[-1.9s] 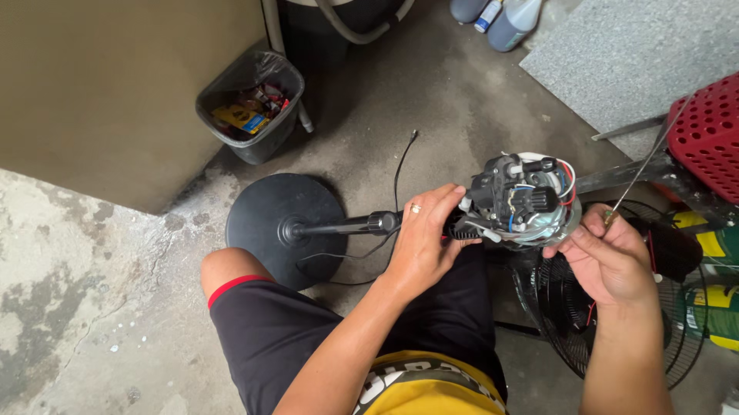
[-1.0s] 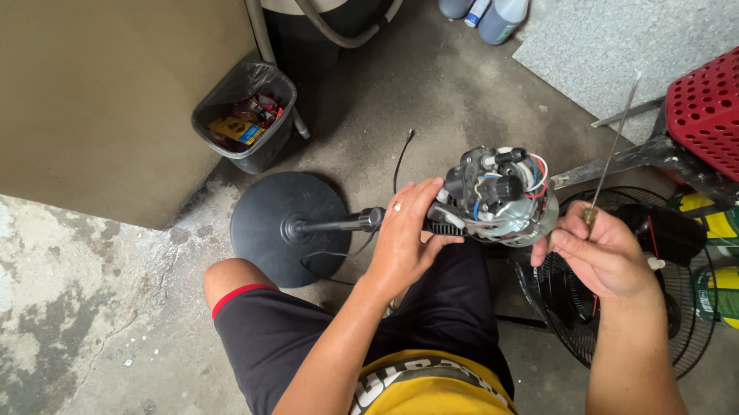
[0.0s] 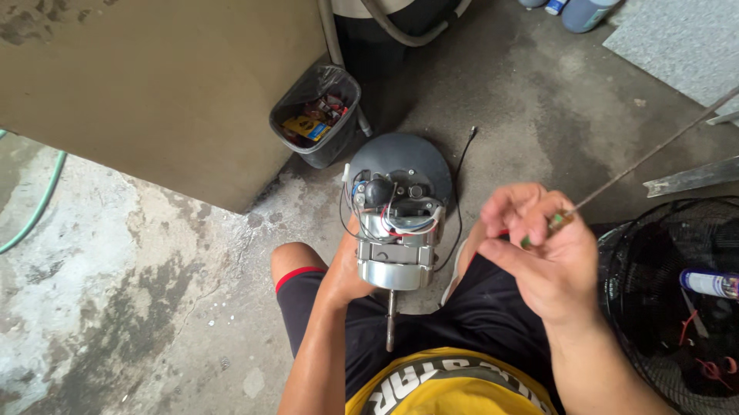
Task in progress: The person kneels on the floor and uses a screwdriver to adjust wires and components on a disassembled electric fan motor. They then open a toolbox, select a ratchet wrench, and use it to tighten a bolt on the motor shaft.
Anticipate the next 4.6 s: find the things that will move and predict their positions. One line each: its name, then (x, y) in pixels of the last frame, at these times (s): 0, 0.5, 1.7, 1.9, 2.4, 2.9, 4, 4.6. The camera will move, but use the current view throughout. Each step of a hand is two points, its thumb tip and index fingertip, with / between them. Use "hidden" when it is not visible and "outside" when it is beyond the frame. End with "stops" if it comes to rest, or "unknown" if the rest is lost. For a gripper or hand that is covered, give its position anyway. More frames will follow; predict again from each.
pedestal fan with exposed motor: (396, 236) (403, 222) (376, 166) (362, 152) (344, 124) (366, 128) (480, 105) (488, 92)
long green-handled screwdriver: (612, 182) (586, 128) (486, 75) (462, 69) (432, 48) (460, 41) (611, 39) (621, 41)
left hand: (407, 260)/(394, 204) (414, 245)/(401, 189) (393, 217)/(393, 177) (382, 207)/(380, 172) (361, 194)/(351, 148) (360, 89)/(382, 76) (526, 38)/(531, 27) (520, 33)/(529, 27)
right hand: (491, 249)/(536, 239) (454, 195)/(498, 195) (414, 136)/(463, 133) (398, 127)/(440, 116) (377, 95)/(408, 74) (407, 92)/(436, 68) (530, 72)/(576, 57) (538, 63)/(581, 59)

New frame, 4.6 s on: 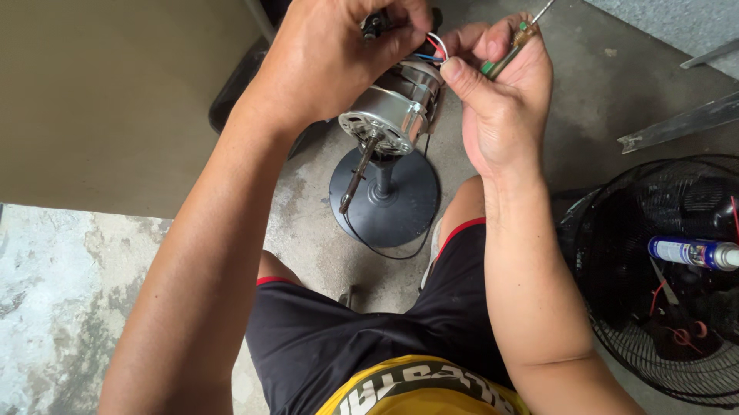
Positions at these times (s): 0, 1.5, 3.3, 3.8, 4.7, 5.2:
long green-handled screwdriver: (529, 30) (529, 34) (524, 26) (526, 27) (536, 27) (548, 34)
right hand: (444, 66)/(490, 54) (438, 62)/(492, 47) (437, 48)/(489, 38) (439, 48)/(488, 41) (442, 61)/(496, 41) (463, 62)/(511, 43)

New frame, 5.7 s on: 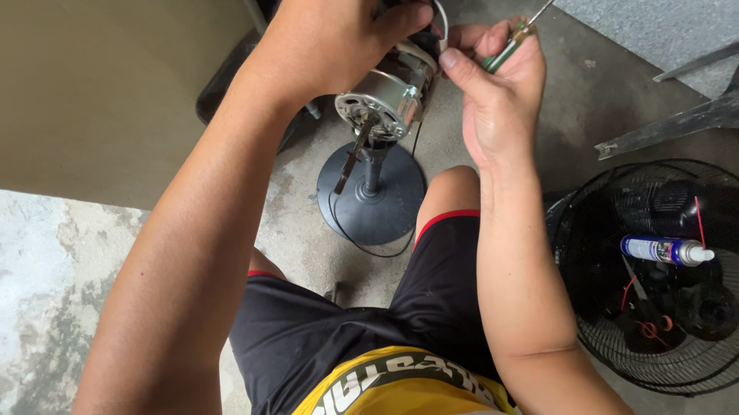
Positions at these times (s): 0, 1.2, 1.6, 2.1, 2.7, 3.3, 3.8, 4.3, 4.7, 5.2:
pedestal fan with exposed motor: (387, 95) (386, 95) (382, 101) (368, 102) (370, 103) (364, 109) stops
long green-handled screwdriver: (527, 28) (523, 28) (539, 25) (524, 14) (527, 13) (526, 12) (529, 19) (535, 23) stops
left hand: (420, 13)/(412, 2) (422, 15)/(422, 15) unknown
right hand: (447, 58)/(491, 44) (445, 51)/(487, 41) (434, 50)/(497, 34) (432, 54)/(488, 26) (437, 53)/(492, 24) (435, 55)/(487, 37) (436, 57)/(485, 36) (431, 61)/(486, 44) (424, 63)/(483, 47) (433, 63)/(485, 45)

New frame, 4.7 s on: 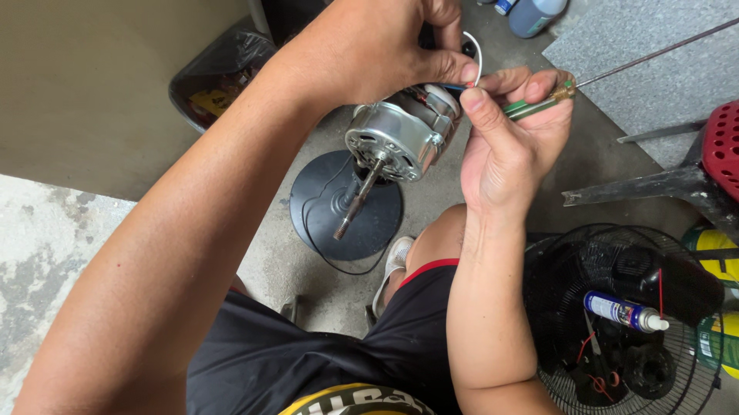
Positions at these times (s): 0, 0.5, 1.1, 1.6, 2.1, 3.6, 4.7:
pedestal fan with exposed motor: (404, 127) (405, 128) (414, 129) (418, 134) (406, 125) (414, 168) (413, 178)
long green-handled screwdriver: (584, 84) (584, 86) (594, 62) (531, 125) (475, 141) (507, 98) (515, 95)
left hand: (469, 76)/(446, 64) (467, 74)/(450, 63) (460, 71)/(453, 60) (434, 58)/(441, 26) (381, 196)/(389, 157) (443, 92)/(431, 97) (451, 105)/(442, 95)
right hand: (472, 96)/(527, 92) (479, 97)/(529, 90) (511, 68)/(550, 67) (516, 84)/(517, 92) (420, 172)/(431, 173) (435, 119)/(473, 123) (432, 121)/(470, 117)

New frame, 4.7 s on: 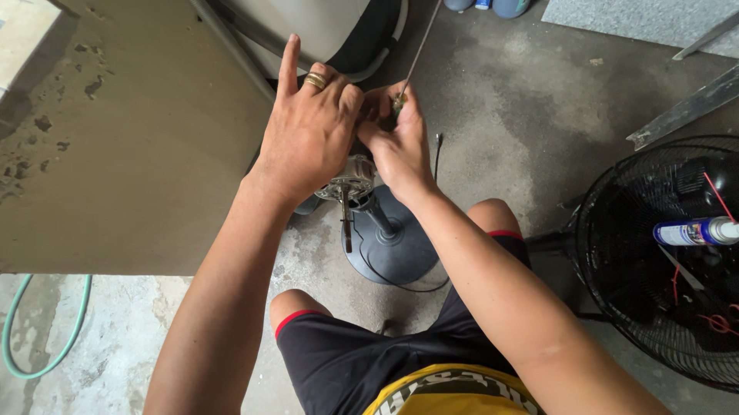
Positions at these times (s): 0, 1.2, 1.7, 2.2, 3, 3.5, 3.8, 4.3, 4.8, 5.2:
pedestal fan with exposed motor: (352, 171) (335, 158) (335, 158) (335, 158) (350, 160) (346, 159) (345, 160) (350, 163) stops
long green-handled screwdriver: (409, 76) (429, 91) (470, 170) (443, 147) (395, 106) (388, 105) (398, 107) (405, 114) (394, 105) (408, 88)
left hand: (349, 108)/(345, 103) (312, 112)/(286, 82) (236, 255)/(250, 256) (310, 162)/(301, 151) (347, 95)/(346, 104) (353, 113)/(354, 111) (348, 105)/(345, 95) (353, 103)/(346, 89) stops
right hand: (357, 122)/(381, 108) (384, 122)/(410, 118) (462, 197)/(455, 202) (396, 154)/(388, 146) (375, 139)/(373, 137) (374, 137)/(373, 136) (374, 140)/(371, 137) (376, 147)/(376, 149) (370, 137)/(374, 138) (370, 133)/(366, 106)

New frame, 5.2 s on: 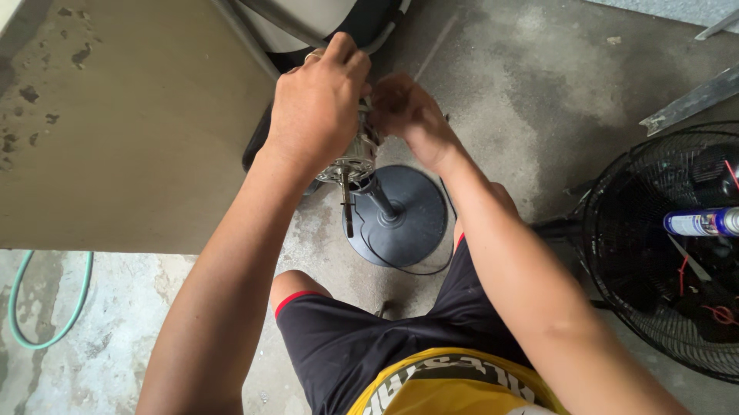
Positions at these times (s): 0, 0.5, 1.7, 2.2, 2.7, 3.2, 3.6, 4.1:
pedestal fan with exposed motor: (356, 153) (352, 147) (336, 138) (336, 140) (316, 145) stops
long green-handled screwdriver: (421, 71) hidden (341, 78) (344, 79) (376, 86) (594, 203) (596, 239) (600, 288)
left hand: (359, 87)/(355, 72) (358, 86)/(345, 52) (328, 86)/(317, 73) (331, 93)/(321, 73) (244, 158)/(200, 122) (186, 258)/(215, 271) (248, 240)/(236, 258) (208, 255)/(193, 245)
right hand: (379, 120)/(376, 90) (382, 103)/(383, 86) (358, 87)/(360, 77) (361, 87)/(363, 79) (399, 70)/(396, 76) (584, 218)/(594, 216) (631, 287)/(640, 288) (544, 208)/(549, 228)

